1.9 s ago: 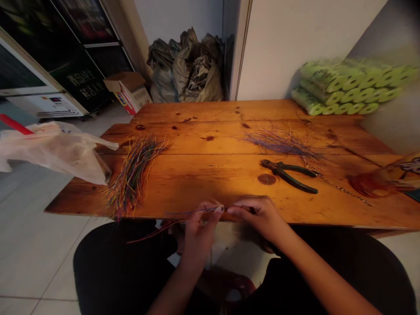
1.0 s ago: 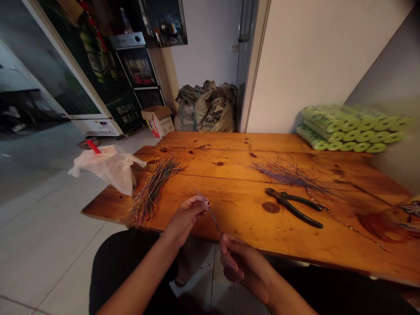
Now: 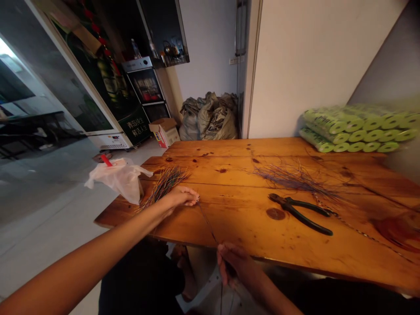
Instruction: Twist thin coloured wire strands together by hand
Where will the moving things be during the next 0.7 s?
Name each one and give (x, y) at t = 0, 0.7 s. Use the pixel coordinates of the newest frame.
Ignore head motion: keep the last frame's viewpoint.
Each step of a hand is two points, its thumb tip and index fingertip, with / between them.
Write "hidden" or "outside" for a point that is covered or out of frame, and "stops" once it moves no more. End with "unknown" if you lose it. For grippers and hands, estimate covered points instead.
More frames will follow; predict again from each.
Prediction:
small bunch of thin coloured wires: (215, 239) (225, 235)
left hand: (200, 198)/(199, 197) (215, 224)/(219, 222)
right hand: (218, 243)/(218, 262) (228, 232)/(226, 249)

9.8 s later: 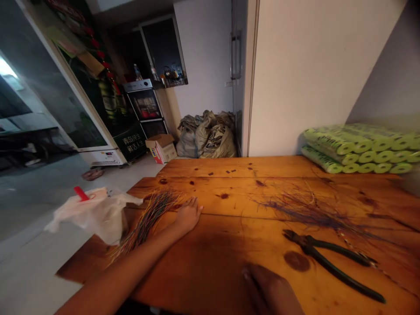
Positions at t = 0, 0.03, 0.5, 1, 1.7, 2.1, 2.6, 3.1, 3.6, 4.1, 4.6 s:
small bunch of thin coloured wires: (243, 249) (244, 251) (243, 262) (240, 251) (246, 251) (245, 252) (246, 247) (244, 254) (237, 264) (244, 286) (248, 312)
left hand: (200, 207)/(199, 200) (202, 208)/(200, 201) (202, 216)/(198, 206) (215, 258)/(216, 234) (236, 222)/(236, 209) (244, 237)/(245, 223) (257, 212)/(249, 211) (234, 259)/(237, 251) (228, 296)/(235, 301) (229, 301)/(243, 279) outside
right hand: (247, 272)/(248, 286) (247, 273)/(247, 287) (247, 282)/(243, 290) (246, 276)/(239, 255) (233, 312)/(244, 262) (240, 295)/(244, 258) (246, 291)/(245, 258) (254, 283)/(246, 260) (244, 280)/(237, 253) outside/(240, 304) outside

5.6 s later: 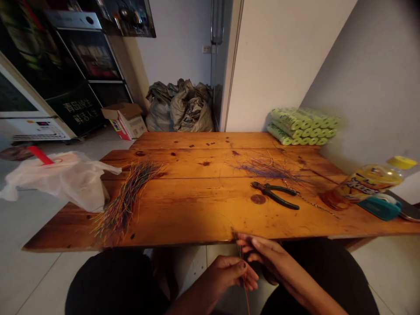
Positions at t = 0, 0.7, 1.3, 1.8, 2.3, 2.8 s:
small bunch of thin coloured wires: (242, 264) (213, 235) (216, 232) (207, 229) (209, 238) (210, 238)
left hand: (247, 263)/(257, 278) (207, 225)/(213, 220) (210, 221)/(212, 222) (197, 211)/(200, 213) (196, 214)/(200, 215) (195, 214)/(196, 214)
right hand: (253, 239)/(241, 237) (208, 232)/(207, 237) (211, 225)/(210, 236) (220, 182)/(223, 183) (218, 229)/(218, 232) (220, 243)/(223, 248)

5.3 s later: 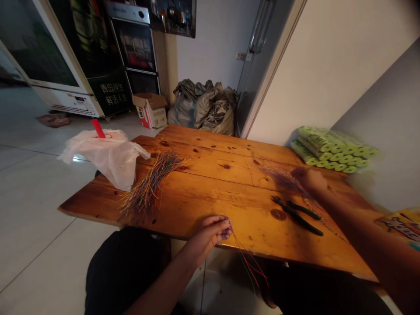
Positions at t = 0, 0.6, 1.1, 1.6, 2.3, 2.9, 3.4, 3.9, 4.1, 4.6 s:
small bunch of thin coloured wires: (239, 246) (242, 246) (241, 250) (230, 243) (229, 243) (235, 240) (233, 243) (232, 246) (231, 242) (226, 235)
single thin purple wire strand: (294, 177) (343, 129) (299, 164) (245, 208) (238, 219) (232, 219) (245, 193) (261, 190) (257, 196) (239, 229)
left hand: (231, 223)/(230, 225) (229, 219)/(227, 220) (231, 221)/(231, 222) (229, 221)/(229, 220) (230, 223)/(232, 220) (230, 222)/(231, 224) (233, 224)/(232, 229) (227, 221)/(226, 224) (225, 218)/(224, 220) (218, 211)/(218, 212)
right hand: (292, 174)/(293, 175) (347, 128)/(344, 128) unknown

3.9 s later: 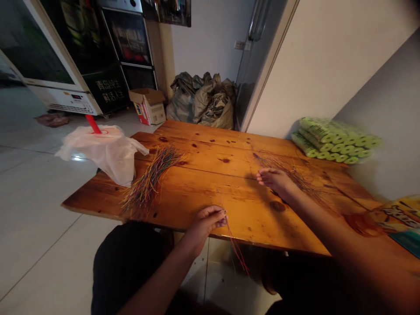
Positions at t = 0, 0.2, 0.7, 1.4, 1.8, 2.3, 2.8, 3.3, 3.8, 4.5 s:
small bunch of thin coloured wires: (231, 236) (230, 233) (224, 226) (224, 221) (222, 219) (225, 228) (233, 235) (235, 227) (229, 224) (224, 219)
single thin purple wire strand: (260, 182) (255, 188) (237, 220) (229, 222) (229, 223) hidden hidden hidden hidden hidden
left hand: (226, 212)/(225, 215) (224, 210)/(223, 211) (216, 203)/(217, 204) (215, 203)/(216, 206) (211, 200)/(210, 202) (216, 206)/(215, 208) (236, 225)/(237, 226) (235, 225)/(234, 225) (217, 205)/(215, 205) (210, 200)/(209, 195)
right hand: (259, 173)/(261, 172) (253, 180)/(254, 180) (229, 204)/(228, 205) (224, 216)/(222, 219) (225, 218)/(226, 223) (268, 178)/(267, 173) (233, 216)/(232, 221) (234, 230)/(234, 236) (234, 230)/(234, 239) (233, 227)/(235, 239)

